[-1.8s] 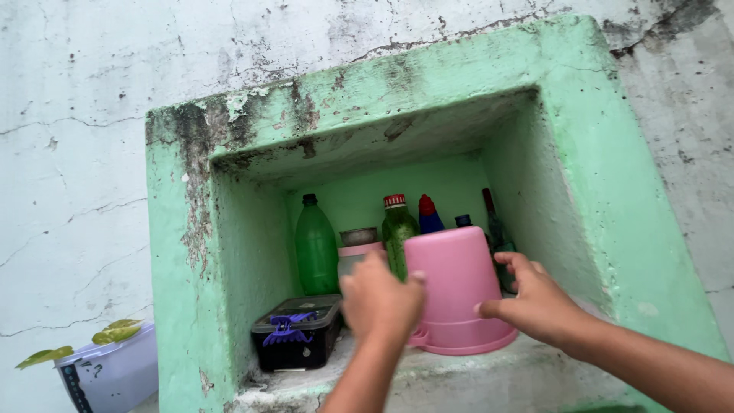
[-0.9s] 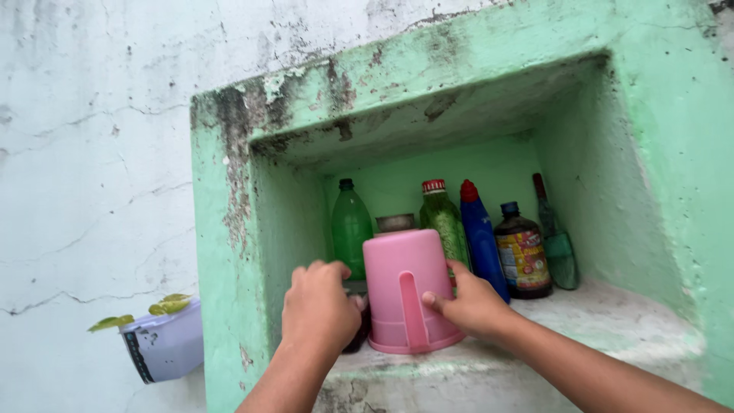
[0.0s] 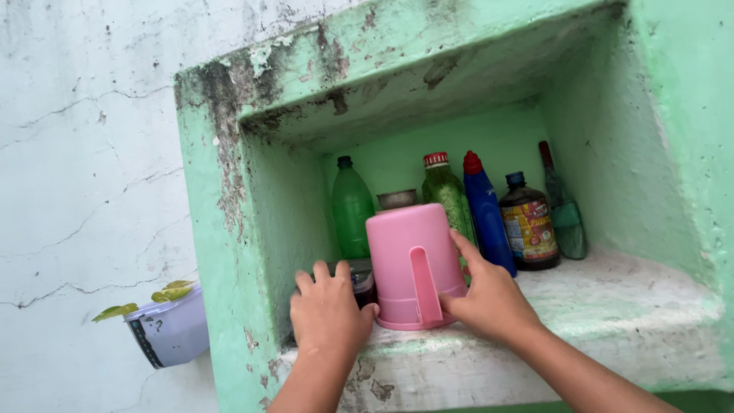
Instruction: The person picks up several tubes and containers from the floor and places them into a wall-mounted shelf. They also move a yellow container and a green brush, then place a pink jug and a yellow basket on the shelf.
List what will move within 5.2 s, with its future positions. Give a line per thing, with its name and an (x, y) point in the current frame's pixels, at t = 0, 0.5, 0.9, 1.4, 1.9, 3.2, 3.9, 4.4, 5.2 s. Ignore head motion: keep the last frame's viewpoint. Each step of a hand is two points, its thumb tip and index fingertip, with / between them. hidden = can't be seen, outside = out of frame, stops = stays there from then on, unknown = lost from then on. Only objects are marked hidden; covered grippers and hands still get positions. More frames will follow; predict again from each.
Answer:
pink plastic jug: (416, 266) (386, 246) stops
left hand: (373, 314)/(339, 271) (331, 298)/(285, 257) (193, 184)/(220, 149) unknown
right hand: (436, 296)/(454, 226) (466, 266)/(479, 207) unknown

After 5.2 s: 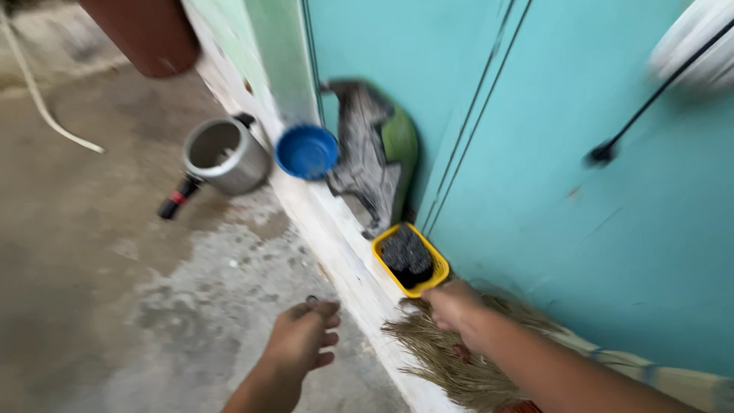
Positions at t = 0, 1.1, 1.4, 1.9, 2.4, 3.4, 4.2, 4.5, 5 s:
yellow basket with steel scrubbers: (409, 260) (190, 270) outside hidden hidden hidden hidden hidden hidden
left hand: (332, 304)/(337, 311) (88, 326)/(97, 316) outside unknown
right hand: (426, 295)/(429, 303) (234, 279)/(250, 251) outside unknown

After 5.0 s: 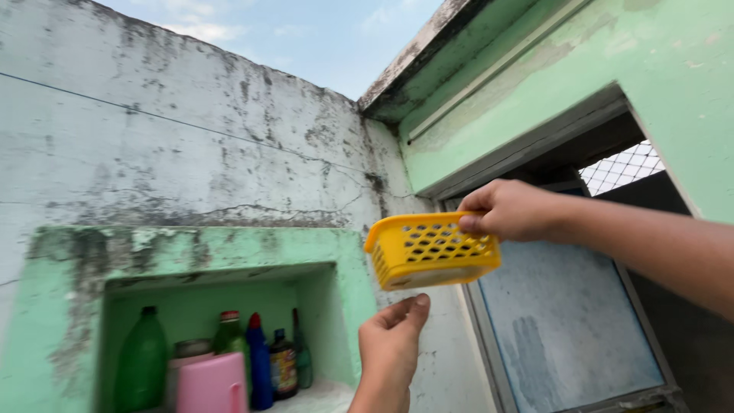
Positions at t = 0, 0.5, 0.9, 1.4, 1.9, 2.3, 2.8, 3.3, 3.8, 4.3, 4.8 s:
yellow basket with steel scrubbers: (434, 250) (444, 262) (447, 284) (442, 346) (388, 379) outside outside outside outside stops
left hand: (422, 301)/(420, 310) (415, 370)/(407, 372) (372, 410)/(365, 403) outside outside outside outside outside outside outside outside
right hand: (457, 229)/(457, 232) (459, 238)/(457, 237) (454, 256)/(454, 257) (429, 302)/(430, 299) (382, 343)/(388, 338) (309, 400)/(319, 399) outside/(274, 399) outside/(311, 398) (312, 404)/(308, 396) (322, 404)/(319, 399) (318, 408)/(312, 386)

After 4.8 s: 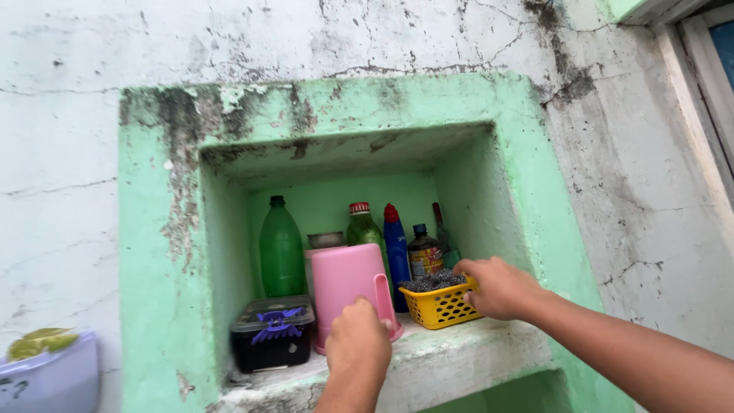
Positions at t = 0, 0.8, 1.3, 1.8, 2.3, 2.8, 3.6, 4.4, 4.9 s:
left hand: (392, 324)/(368, 321) outside unknown
right hand: (468, 300)/(457, 276) outside/(685, 397) unknown

